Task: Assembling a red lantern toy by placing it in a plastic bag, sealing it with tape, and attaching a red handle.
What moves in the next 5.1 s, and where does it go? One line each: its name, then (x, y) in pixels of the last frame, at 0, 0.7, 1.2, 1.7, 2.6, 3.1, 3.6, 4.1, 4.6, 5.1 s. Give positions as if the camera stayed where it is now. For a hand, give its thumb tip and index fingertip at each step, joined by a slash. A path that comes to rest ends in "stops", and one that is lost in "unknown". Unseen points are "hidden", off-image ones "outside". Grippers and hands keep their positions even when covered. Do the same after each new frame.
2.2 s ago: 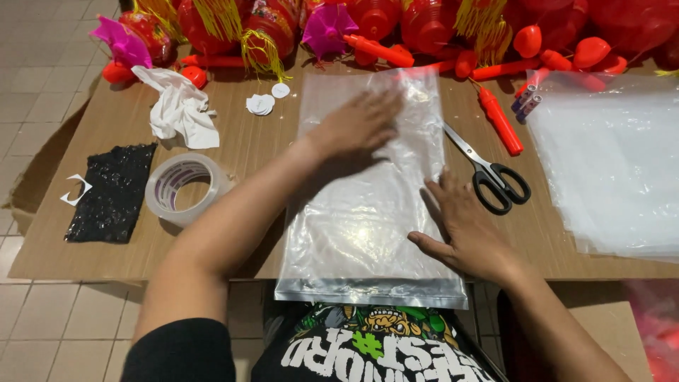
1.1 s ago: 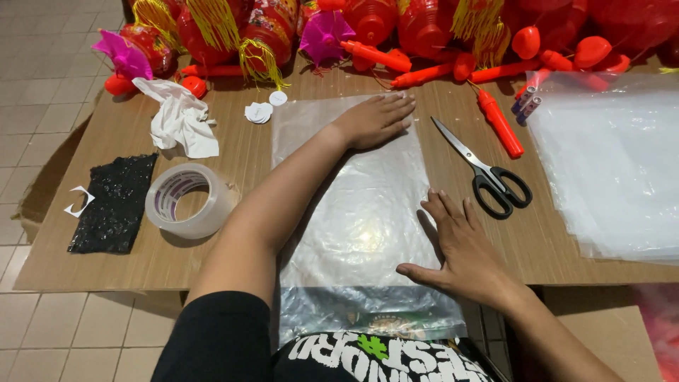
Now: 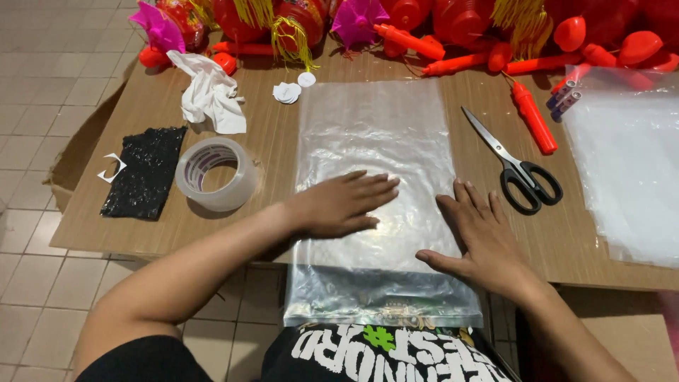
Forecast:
left hand: (380, 224)/(401, 192) (376, 136)/(376, 106) (336, 268)/(357, 227) (352, 133)/(329, 109) (451, 174)/(431, 142) (471, 118)/(450, 96) (473, 101)/(456, 86) (466, 140)/(453, 119) (469, 108)/(452, 91) (471, 108)/(455, 78)

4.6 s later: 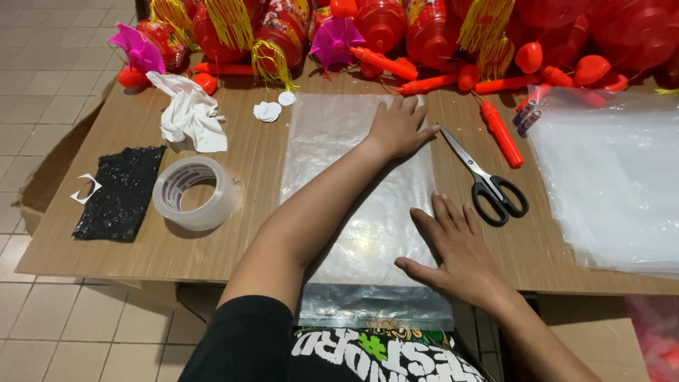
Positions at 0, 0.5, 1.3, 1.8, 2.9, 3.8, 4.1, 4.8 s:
clear plastic bag: (366, 207) (366, 207) (360, 178) (377, 183) stops
red printed lantern: hidden hidden hidden outside outside outside outside (353, 72)
red handle tube: (380, 60) (380, 60) (380, 60) (380, 60) (380, 60) (358, 22) (365, 46) (384, 162)
red handle cap: (408, 72) (408, 72) (408, 72) hidden hidden hidden (373, 21) (399, 142)
left hand: (440, 126)/(424, 110) (443, 126)/(426, 98) (339, 179)/(338, 159) (310, 155)/(309, 125) (338, 139)/(345, 145) (331, 129)/(339, 136) (324, 132)/(323, 117) (368, 137)/(314, 54)
right hand: (397, 266)/(414, 213) (395, 263)/(413, 210) (396, 205)/(408, 164) (361, 87)/(365, 70) outside outside outside (403, 85)/(403, 98)

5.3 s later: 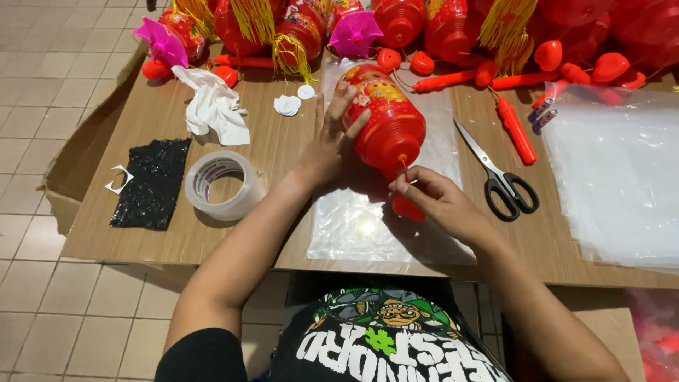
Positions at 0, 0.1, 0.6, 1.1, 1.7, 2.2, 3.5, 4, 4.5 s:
red printed lantern: (382, 117) (379, 114) (412, 122) (412, 123) (411, 116) (413, 105) (411, 98) stops
red handle tube: (391, 173) (389, 174) (379, 179) (379, 179) (374, 170) (332, 145) (356, 159) (347, 164) (354, 159)
red handle cap: hidden hidden hidden (423, 189) (413, 174) (359, 173) hidden hidden hidden
left hand: (380, 166)/(369, 113) (374, 162)/(369, 110) (368, 149)/(365, 129) (374, 155)/(379, 135) (358, 174)/(361, 162) (326, 118)/(325, 118) (366, 169)/(364, 154) (364, 167)/(370, 167) (366, 169)/(366, 149)
right hand: (401, 185)/(393, 189) (394, 194)/(384, 188) (450, 135)/(464, 139) (409, 142)/(441, 99) (433, 117)/(436, 87) (435, 120)/(456, 91) (368, 148)/(375, 166) (359, 150)/(375, 172) (373, 141)/(388, 169)

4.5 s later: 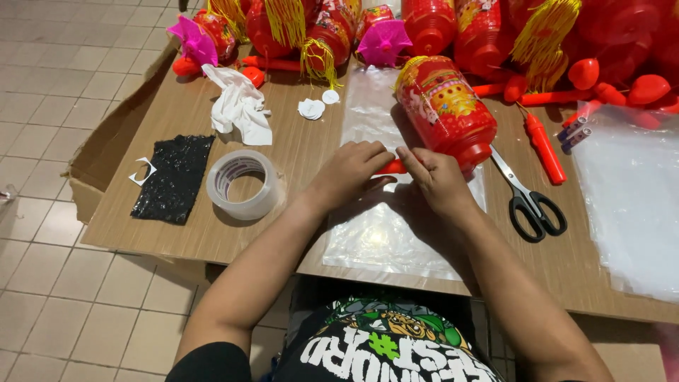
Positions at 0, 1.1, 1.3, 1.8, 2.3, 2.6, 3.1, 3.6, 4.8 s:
red handle tube: (382, 168) (367, 184) (376, 175) (378, 178) (385, 166) (388, 167) (384, 171) (380, 177) (363, 144)
pair of batteries: (574, 135) (574, 135) (574, 135) (574, 135) (574, 135) (574, 135) (574, 135) (574, 135) (584, 120)
left hand: (390, 179)/(391, 158) (388, 174)/(392, 188) (395, 180)/(397, 165) (391, 172)/(391, 183) (393, 181)/(390, 161) (394, 171)/(391, 171) (395, 185)/(392, 160) (386, 169)/(387, 187) (368, 134)/(369, 134)
right hand: (400, 151)/(412, 180) (396, 155)/(404, 187) (404, 152)/(409, 182) (404, 149)/(409, 183) (410, 145)/(410, 174) (411, 143)/(415, 177) (406, 148)/(415, 178) (404, 149)/(415, 180) (557, 115)/(591, 120)

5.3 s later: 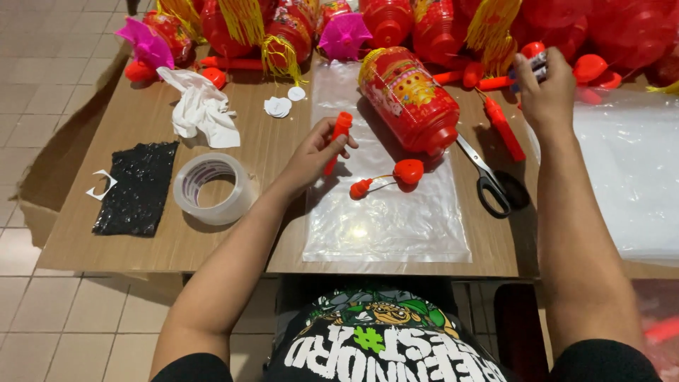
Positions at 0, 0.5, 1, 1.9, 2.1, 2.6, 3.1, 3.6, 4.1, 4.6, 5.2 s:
red handle tube: (337, 141) (344, 148) (344, 148) (338, 140) (330, 133) (330, 128) (343, 144) (346, 147) (345, 150) (345, 151) (340, 141)
red handle cap: (360, 190) (360, 190) (360, 190) (360, 190) (360, 190) (367, 154) (378, 145) (376, 149) (375, 151) (372, 153) (375, 145)
pair of batteries: (529, 72) (374, 112) (371, 116) (345, 118) (333, 106) (345, 111) hidden hidden hidden hidden hidden
left hand: (345, 137)/(350, 127) (359, 150)/(363, 129) (358, 150)/(361, 128) (346, 141)/(353, 126) (337, 129)/(342, 112) (340, 131)/(338, 110) (351, 156)/(356, 139) (354, 157)/(358, 141) (353, 155)/(357, 144) (352, 160)/(354, 147) (353, 152)/(354, 130)
right hand: (515, 57)/(527, 74) (359, 123)/(355, 108) (354, 133)/(352, 112) (336, 97)/(346, 85) (357, 151)/(362, 142) (360, 167)/(358, 148) (371, 158)/(371, 135) (373, 159)/(368, 138) (372, 162)/(364, 141) (366, 163)/(365, 144) (366, 153)/(361, 139)

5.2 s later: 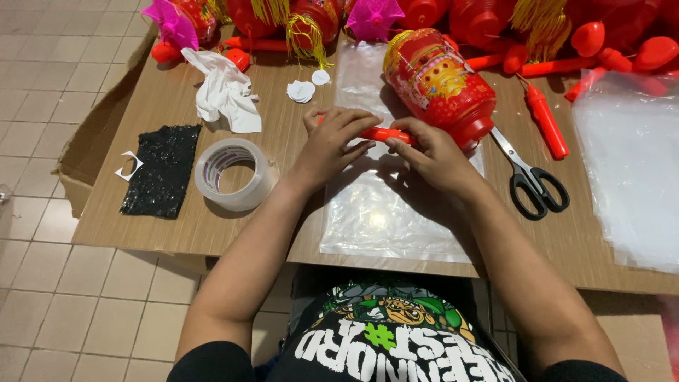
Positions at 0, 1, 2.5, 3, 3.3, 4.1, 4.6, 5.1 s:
red handle tube: (363, 132) (371, 113) (368, 121) (371, 115) (370, 122) (375, 123) (370, 147) (368, 146)
red handle cap: (400, 137) (419, 122) (413, 126) (415, 122) (411, 126) (421, 124) (404, 139) (401, 138)
left hand: (377, 143)/(378, 120) (343, 106)/(338, 87) (337, 103)/(341, 122) (339, 107)/(346, 100) (341, 108)/(345, 120) (355, 123)/(353, 118) (374, 153)/(377, 147) (375, 153)/(368, 149)
right hand: (390, 145)/(385, 130) (405, 134)/(407, 110) (399, 139)/(402, 116) (404, 136)/(409, 112) (400, 140)/(403, 116) (407, 129)/(404, 119) (393, 147)/(388, 133) (393, 149)/(388, 132)

